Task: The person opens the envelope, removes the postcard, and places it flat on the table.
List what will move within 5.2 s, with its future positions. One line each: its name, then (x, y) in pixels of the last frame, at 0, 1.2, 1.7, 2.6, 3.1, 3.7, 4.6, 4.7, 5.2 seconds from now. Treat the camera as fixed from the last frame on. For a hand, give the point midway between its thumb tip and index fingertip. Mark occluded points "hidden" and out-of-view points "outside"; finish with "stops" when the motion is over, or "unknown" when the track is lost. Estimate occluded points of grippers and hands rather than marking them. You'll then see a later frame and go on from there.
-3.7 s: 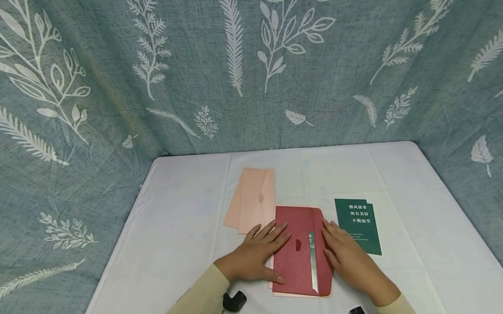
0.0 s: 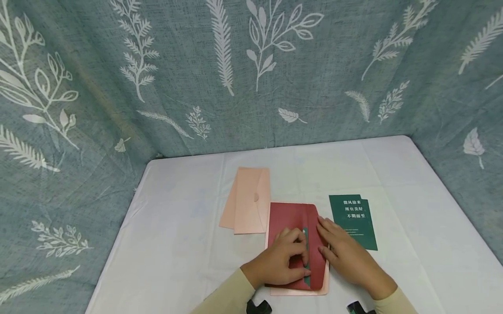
green postcard with white text: (307, 256) (307, 256) (305, 253) (306, 253) (310, 251) (316, 247) (337, 229) (338, 228) (351, 223)
right hand: (305, 232) (303, 228) (296, 231) (296, 234) (303, 230) (314, 222) (339, 211) (341, 210) (355, 208)

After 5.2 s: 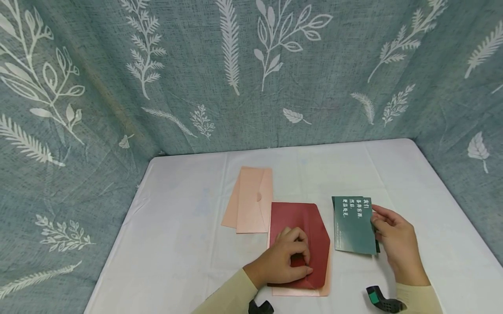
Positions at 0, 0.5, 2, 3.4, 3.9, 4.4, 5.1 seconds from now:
left hand: (296, 264) (296, 264) (297, 264) (294, 252) (278, 224) (254, 206) (221, 191)
right hand: (358, 210) (361, 210) (303, 230) (301, 234) unknown

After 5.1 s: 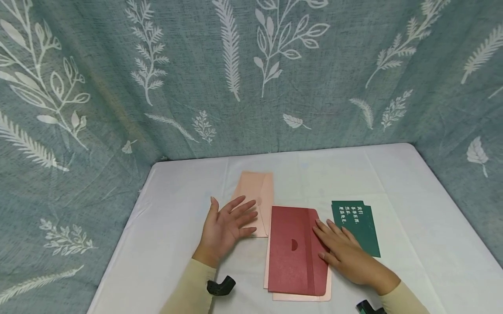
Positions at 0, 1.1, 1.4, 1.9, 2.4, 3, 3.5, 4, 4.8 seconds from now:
pink envelope: (256, 202) (256, 202) (256, 202) (258, 204) (264, 206) (264, 206) (267, 205) (264, 205) (247, 196)
left hand: (223, 195) (209, 190) (211, 190) (213, 188) (223, 190) (239, 196) (246, 204) (243, 204) (223, 197)

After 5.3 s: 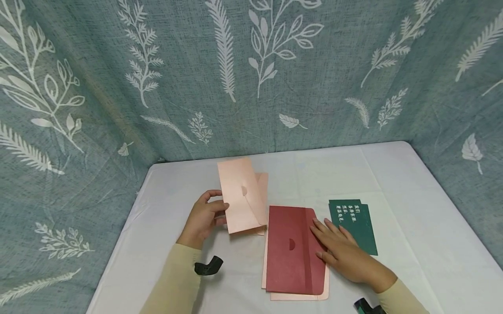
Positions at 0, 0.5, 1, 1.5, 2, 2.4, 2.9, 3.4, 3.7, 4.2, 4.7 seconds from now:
pink envelope: (241, 194) (257, 203) (269, 217) (279, 231) (285, 241) (285, 245) (286, 247) stops
left hand: (218, 197) (231, 205) (243, 217) (252, 229) (259, 236) (259, 240) (259, 242) (257, 243) (254, 236) (263, 233) (273, 252)

